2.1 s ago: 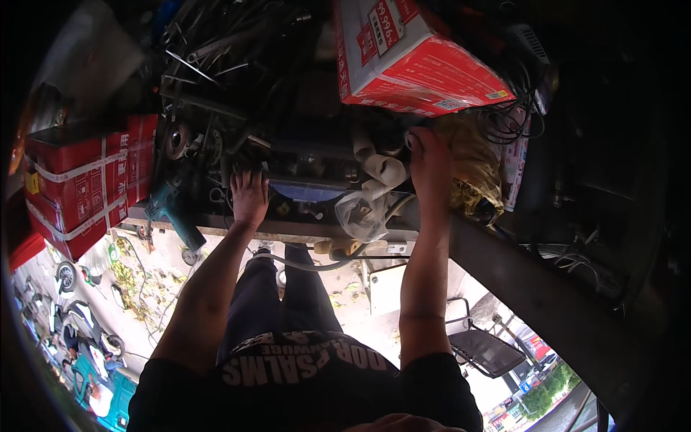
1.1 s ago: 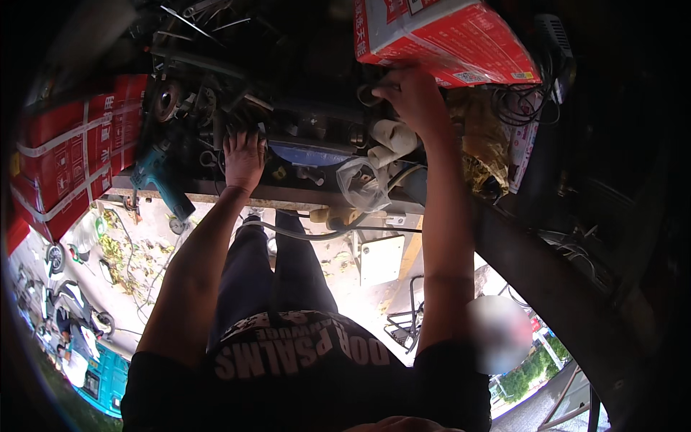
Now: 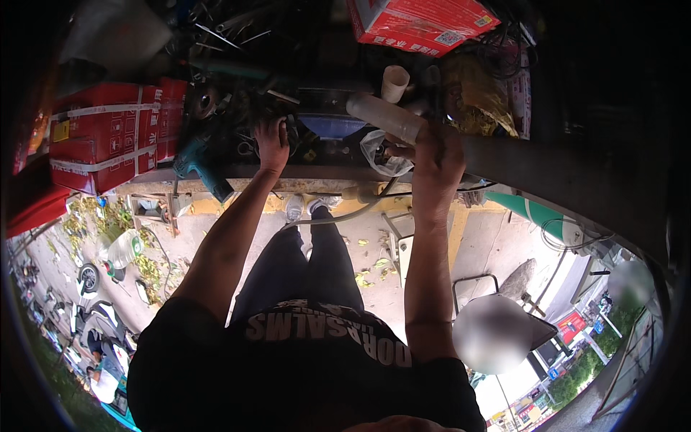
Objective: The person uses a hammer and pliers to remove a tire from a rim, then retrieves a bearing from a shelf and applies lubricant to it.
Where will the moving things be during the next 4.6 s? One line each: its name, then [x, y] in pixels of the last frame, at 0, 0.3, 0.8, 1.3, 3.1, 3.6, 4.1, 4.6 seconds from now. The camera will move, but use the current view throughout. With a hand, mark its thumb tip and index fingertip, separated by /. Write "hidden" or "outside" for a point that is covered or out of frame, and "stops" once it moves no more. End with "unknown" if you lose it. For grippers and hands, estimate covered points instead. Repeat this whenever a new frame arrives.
translucent plastic bearing tube: [385, 117] [323, 197] [338, 268] [389, 295] [413, 281] stops
small steel ball bearing: hidden hidden hidden hidden [420, 307] [414, 305] [411, 293] [409, 289]
left hand: [283, 124]/[282, 117] [307, 160]/[331, 164] [356, 283]/[364, 263] [398, 292]/[398, 282] [429, 275]/[419, 282] [416, 289]/[409, 285] [415, 284]/[407, 282] [418, 288]/[410, 284]
right hand: [421, 127]/[420, 122] [345, 214]/[351, 208] [355, 262]/[342, 250] [398, 322]/[387, 295] [415, 304]/[428, 303] [404, 306]/[425, 303] [403, 297]/[416, 289] [401, 291]/[412, 287]

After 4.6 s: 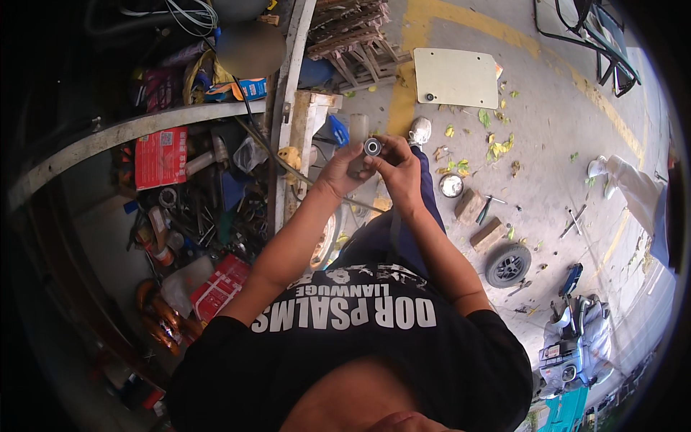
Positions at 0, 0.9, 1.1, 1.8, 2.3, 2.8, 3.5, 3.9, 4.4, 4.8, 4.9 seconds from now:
translucent plastic bearing tube: [358, 138] [368, 173] [367, 181] [370, 178] [358, 165] [317, 142] [347, 183] hidden hidden hidden hidden
small steel ball bearing: [373, 146] [431, 124] [434, 111] [434, 102] hidden hidden [425, 203] [438, 200] [457, 195] [471, 255] [467, 261]
small steel ball bearing: hidden hidden hidden hidden hidden hidden [421, 192] [442, 193] [472, 196] [483, 261] [477, 268]
left hand: [357, 142]/[373, 142] [372, 173]/[375, 176] [372, 184]/[375, 189] [376, 176]/[378, 181] [356, 160]/[363, 162] [335, 140]/[333, 139] [349, 185]/[352, 186] [387, 162]/[412, 159] [463, 172]/[482, 184] [486, 234]/[495, 260] [482, 244]/[486, 268]
right hand: [368, 160]/[375, 140] [423, 126]/[430, 121] [428, 113]/[435, 108] [429, 104]/[437, 99] [429, 106]/[434, 104] [368, 133]/[343, 139] [431, 176]/[415, 176] [439, 172]/[414, 160] [494, 233]/[498, 225] [472, 270]/[487, 274] [469, 279]/[479, 283]

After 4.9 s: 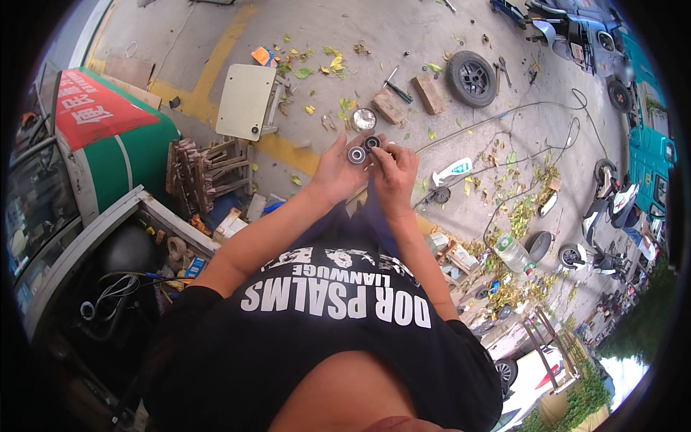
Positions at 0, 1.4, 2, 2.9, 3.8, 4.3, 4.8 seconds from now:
small steel ball bearing: [356, 154] [487, 126] [471, 110] [429, 113] [423, 93] [394, 86] [402, 94]
small steel ball bearing: [371, 143] [495, 127] [478, 105] [433, 111] [429, 92] [399, 83] [405, 93]
white bottle with teal label: [455, 170] [455, 170] [455, 170] [459, 173] [465, 202] hidden hidden
left hand: [342, 133]/[374, 131] [473, 103]/[487, 117] [452, 92]/[468, 97] [418, 101]/[430, 105] [412, 83]/[424, 88] [385, 74]/[397, 78] [396, 92]/[399, 90]
right hand: [373, 157]/[377, 148] [541, 207]/[530, 183] [516, 163]/[507, 162] [456, 175]/[465, 178] [458, 197]/[460, 204] [452, 96]/[454, 95] [415, 96]/[413, 96]

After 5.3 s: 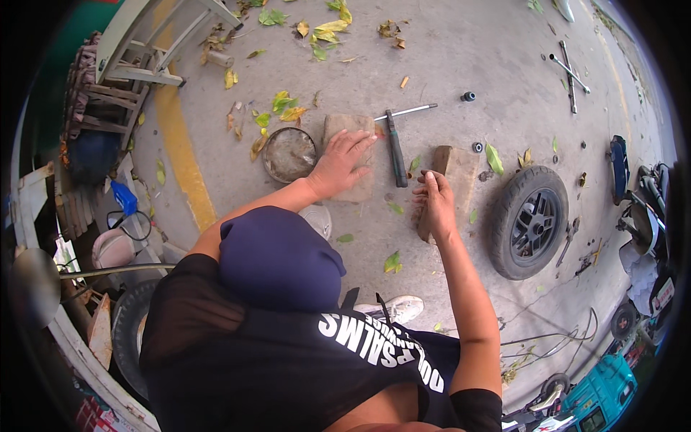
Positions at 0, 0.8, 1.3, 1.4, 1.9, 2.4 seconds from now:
small steel ball bearing: [377, 156] [352, 154] stops
small steel ball bearing: [388, 155] [366, 148] stops
left hand: [368, 169]/[374, 139] [359, 134]/[365, 110] [302, 99]/[328, 96] [285, 78]/[323, 73] [414, 116]/[441, 100] [445, 141]/[441, 123]
right hand: [429, 173]/[421, 174] [365, 189]/[376, 163] [365, 193]/[372, 164] [379, 200]/[384, 175] [518, 284]/[525, 276] [482, 255]/[504, 234]

